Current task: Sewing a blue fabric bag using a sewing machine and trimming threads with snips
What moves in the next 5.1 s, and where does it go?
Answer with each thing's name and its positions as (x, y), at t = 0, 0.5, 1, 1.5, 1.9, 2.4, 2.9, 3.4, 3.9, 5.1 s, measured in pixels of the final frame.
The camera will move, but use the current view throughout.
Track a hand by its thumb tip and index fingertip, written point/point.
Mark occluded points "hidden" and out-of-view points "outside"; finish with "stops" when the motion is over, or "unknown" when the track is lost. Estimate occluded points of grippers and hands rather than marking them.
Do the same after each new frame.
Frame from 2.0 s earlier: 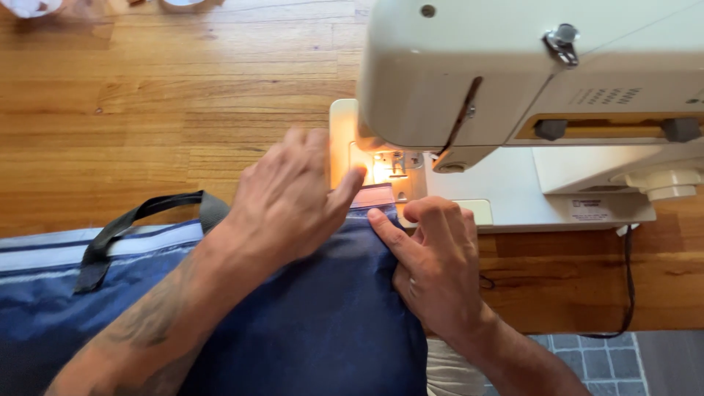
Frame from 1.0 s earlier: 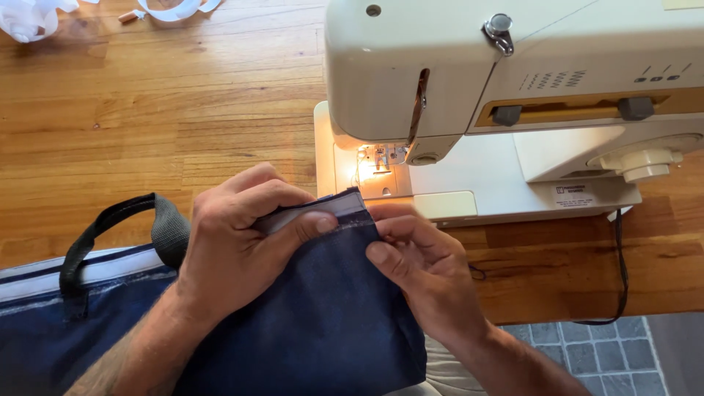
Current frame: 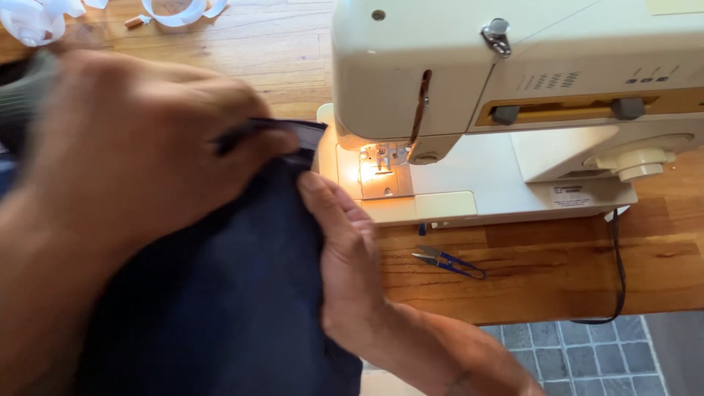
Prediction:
blue fabric bag with black handle: (198, 291) (226, 271) (227, 291) (206, 286) (204, 288) (223, 293) (243, 301) (239, 294) (232, 292) (242, 289)
left hand: (291, 136)/(229, 133) (355, 172)/(335, 185) (334, 180)/(312, 188) (275, 168)/(257, 172) (303, 177)/(294, 193) (332, 171)/(323, 183) (358, 173)/(351, 177) (356, 168)/(350, 180) (357, 168)/(349, 177) (365, 170)/(355, 152)
right hand: (304, 180)/(299, 187) (370, 206)/(370, 197) (388, 191)/(389, 162) (364, 199)/(358, 190) (360, 227)/(353, 203) (343, 244)/(380, 190) (388, 210)/(383, 202) (382, 204)/(389, 198) (382, 204)/(382, 194) (365, 257)/(393, 198)

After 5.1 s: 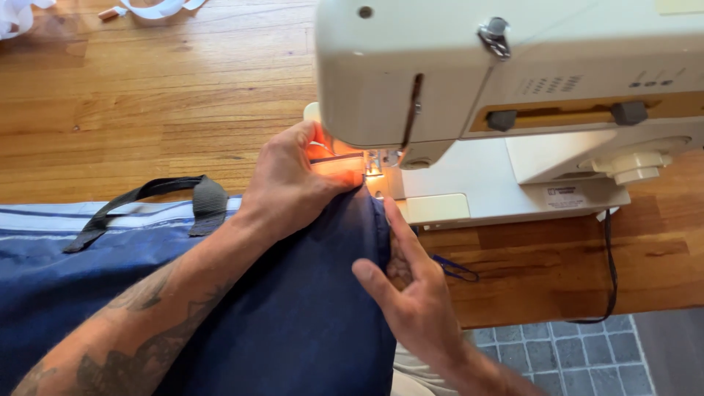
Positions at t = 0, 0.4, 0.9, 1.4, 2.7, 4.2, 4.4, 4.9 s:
blue fabric bag with black handle: (231, 303) (242, 301) (267, 287) (274, 270) (246, 283) (236, 294) stops
left hand: (359, 175)/(348, 156) (359, 182)/(346, 157) (361, 172)/(348, 159) (363, 172)/(354, 156) (367, 185)/(353, 131) (374, 188)/(363, 127) (373, 193)/(360, 128) (365, 183)/(357, 128)
right hand: (360, 266)/(388, 203) (372, 222)/(366, 209) (394, 222)/(394, 200) (397, 192)/(379, 181) (372, 212)/(380, 205) (387, 194)/(389, 174) (378, 206)/(384, 204) (381, 198)/(381, 208)

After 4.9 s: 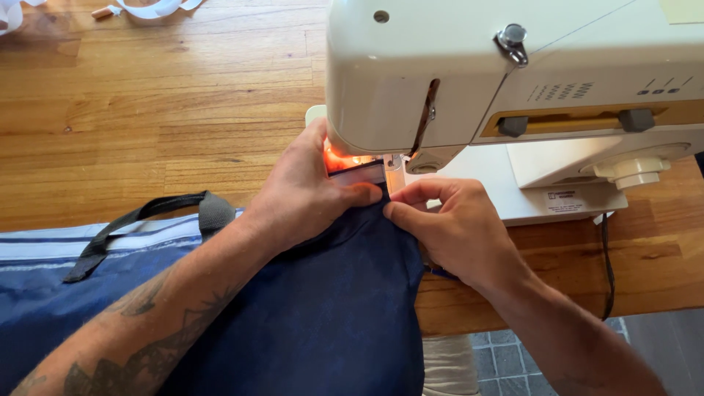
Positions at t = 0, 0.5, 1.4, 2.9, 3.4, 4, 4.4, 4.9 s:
blue fabric bag with black handle: (242, 308) (242, 320) (211, 300) (208, 297) (230, 304) (235, 290) (233, 320) (245, 318)
left hand: (372, 191)/(363, 135) (365, 184)/(341, 133) (370, 239)/(369, 184) unknown
right hand: (388, 206)/(387, 216) (377, 201)/(385, 214) (378, 201)/(379, 206) (372, 205)/(390, 180) (381, 206)/(378, 174) (373, 215)/(371, 183) (375, 214)/(376, 188) (377, 215)/(378, 178)

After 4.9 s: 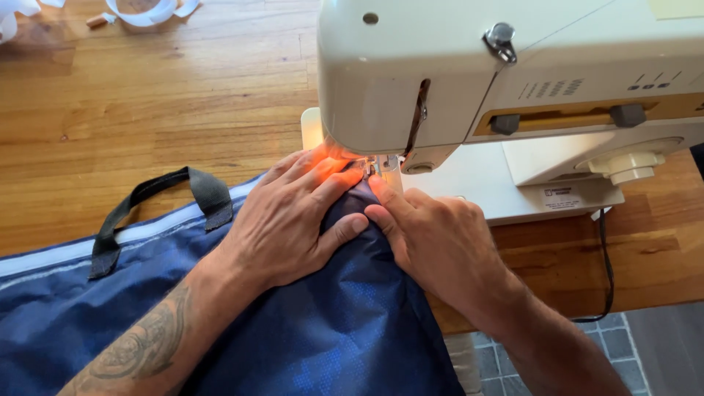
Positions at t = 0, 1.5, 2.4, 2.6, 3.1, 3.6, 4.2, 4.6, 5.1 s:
blue fabric bag with black handle: (242, 319) (241, 297) (259, 284) (263, 283) (273, 279) (261, 290) (253, 294) (255, 292) (250, 295)
left hand: (367, 222)/(361, 173) (361, 220)/(367, 181) (359, 219)/(362, 204) (361, 220)/(348, 207) (359, 223)/(380, 194) (354, 217)/(361, 209) (358, 219)/(361, 219) (359, 220)/(377, 195) (361, 220)/(377, 195)
right hand: (372, 215)/(372, 178) (444, 163)/(462, 160) (392, 203)/(386, 186) (389, 204)/(387, 193) (412, 202)/(390, 207) (392, 210)/(429, 218) (400, 190)/(402, 201) (423, 207)/(381, 186) (397, 192)/(405, 200)

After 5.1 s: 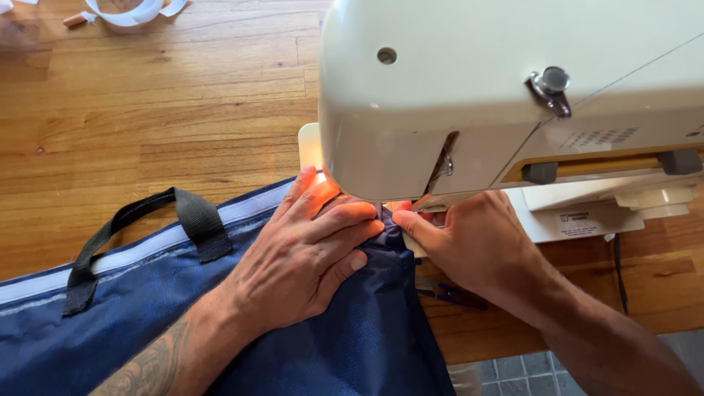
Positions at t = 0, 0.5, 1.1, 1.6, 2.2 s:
blue fabric bag with black handle: (242, 335) (240, 341) (237, 346) (239, 342) (225, 347)
right hand: (402, 214)/(410, 222) (392, 216)/(411, 224) (397, 196)/(401, 200) (391, 196)/(411, 209) (381, 268)/(374, 200)

